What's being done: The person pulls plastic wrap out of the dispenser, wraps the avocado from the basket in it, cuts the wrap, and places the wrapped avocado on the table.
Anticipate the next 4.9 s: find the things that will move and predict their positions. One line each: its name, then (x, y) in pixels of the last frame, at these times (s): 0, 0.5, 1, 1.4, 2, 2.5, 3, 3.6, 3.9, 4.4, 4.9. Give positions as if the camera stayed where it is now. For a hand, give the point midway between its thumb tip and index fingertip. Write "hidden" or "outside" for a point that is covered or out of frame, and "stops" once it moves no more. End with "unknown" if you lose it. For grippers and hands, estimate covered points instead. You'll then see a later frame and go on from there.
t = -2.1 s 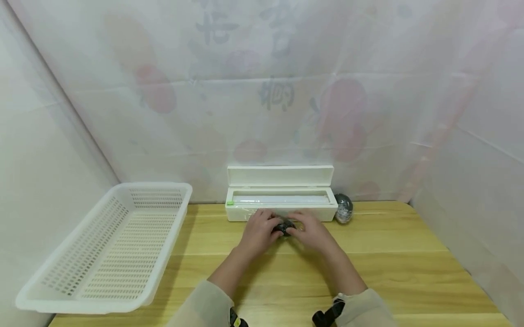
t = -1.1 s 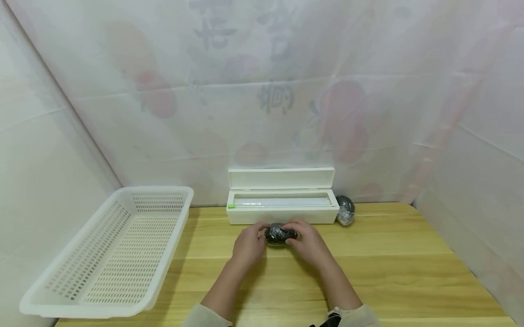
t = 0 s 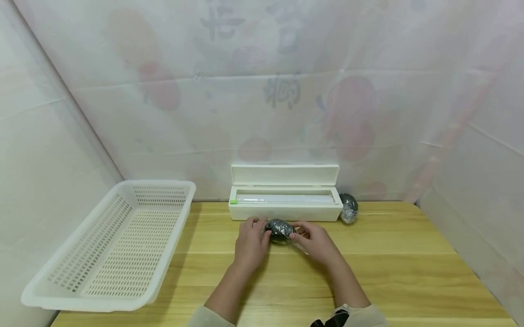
dark green avocado: (278, 231) (282, 229) (282, 232) (283, 234) (281, 234) (286, 238) (285, 241) (279, 244) (283, 245) (282, 241) (278, 235)
sheet of clear plastic wrap: (280, 230) (283, 232) (282, 237) (284, 239) (281, 237) (286, 240) (285, 240) (279, 241) (283, 242) (286, 239) (281, 239)
left hand: (278, 226) (291, 236) (290, 240) (295, 238) (289, 232) (295, 235) (285, 228) (287, 231) (290, 233) (281, 231) (281, 235)
right hand: (297, 232) (300, 226) (295, 231) (299, 232) (293, 232) (294, 229) (296, 235) (293, 234) (302, 224) (303, 236) (292, 248)

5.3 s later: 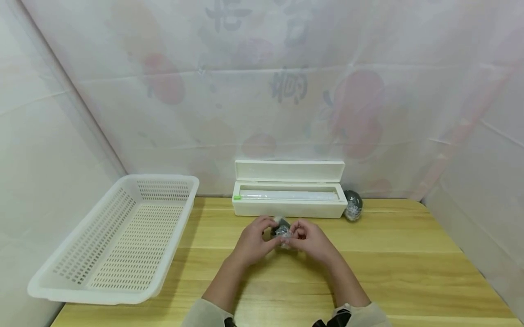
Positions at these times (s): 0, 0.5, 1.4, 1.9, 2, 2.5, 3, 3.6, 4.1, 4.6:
left hand: (290, 235) (288, 236) (288, 233) (286, 233) (287, 230) (283, 230) (281, 220) (286, 223) (289, 226) (284, 229)
right hand: (295, 239) (293, 238) (292, 231) (290, 234) (290, 232) (288, 230) (288, 228) (290, 229) (296, 227) (289, 233)

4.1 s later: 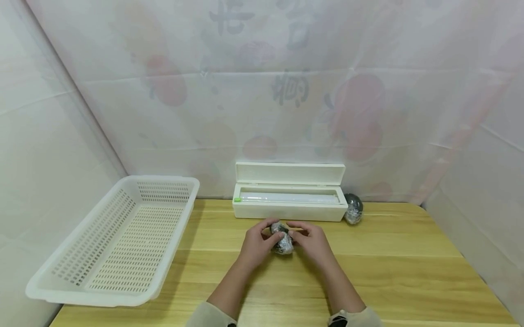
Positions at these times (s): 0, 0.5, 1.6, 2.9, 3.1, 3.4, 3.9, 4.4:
dark green avocado: (282, 240) (280, 239) (283, 237) (278, 233) (279, 231) stops
sheet of clear plastic wrap: (282, 242) (280, 240) (284, 236) (278, 233) (279, 230) stops
left hand: (289, 229) (284, 232) (296, 239) (283, 225) (280, 221) (284, 229) (281, 233) (281, 228)

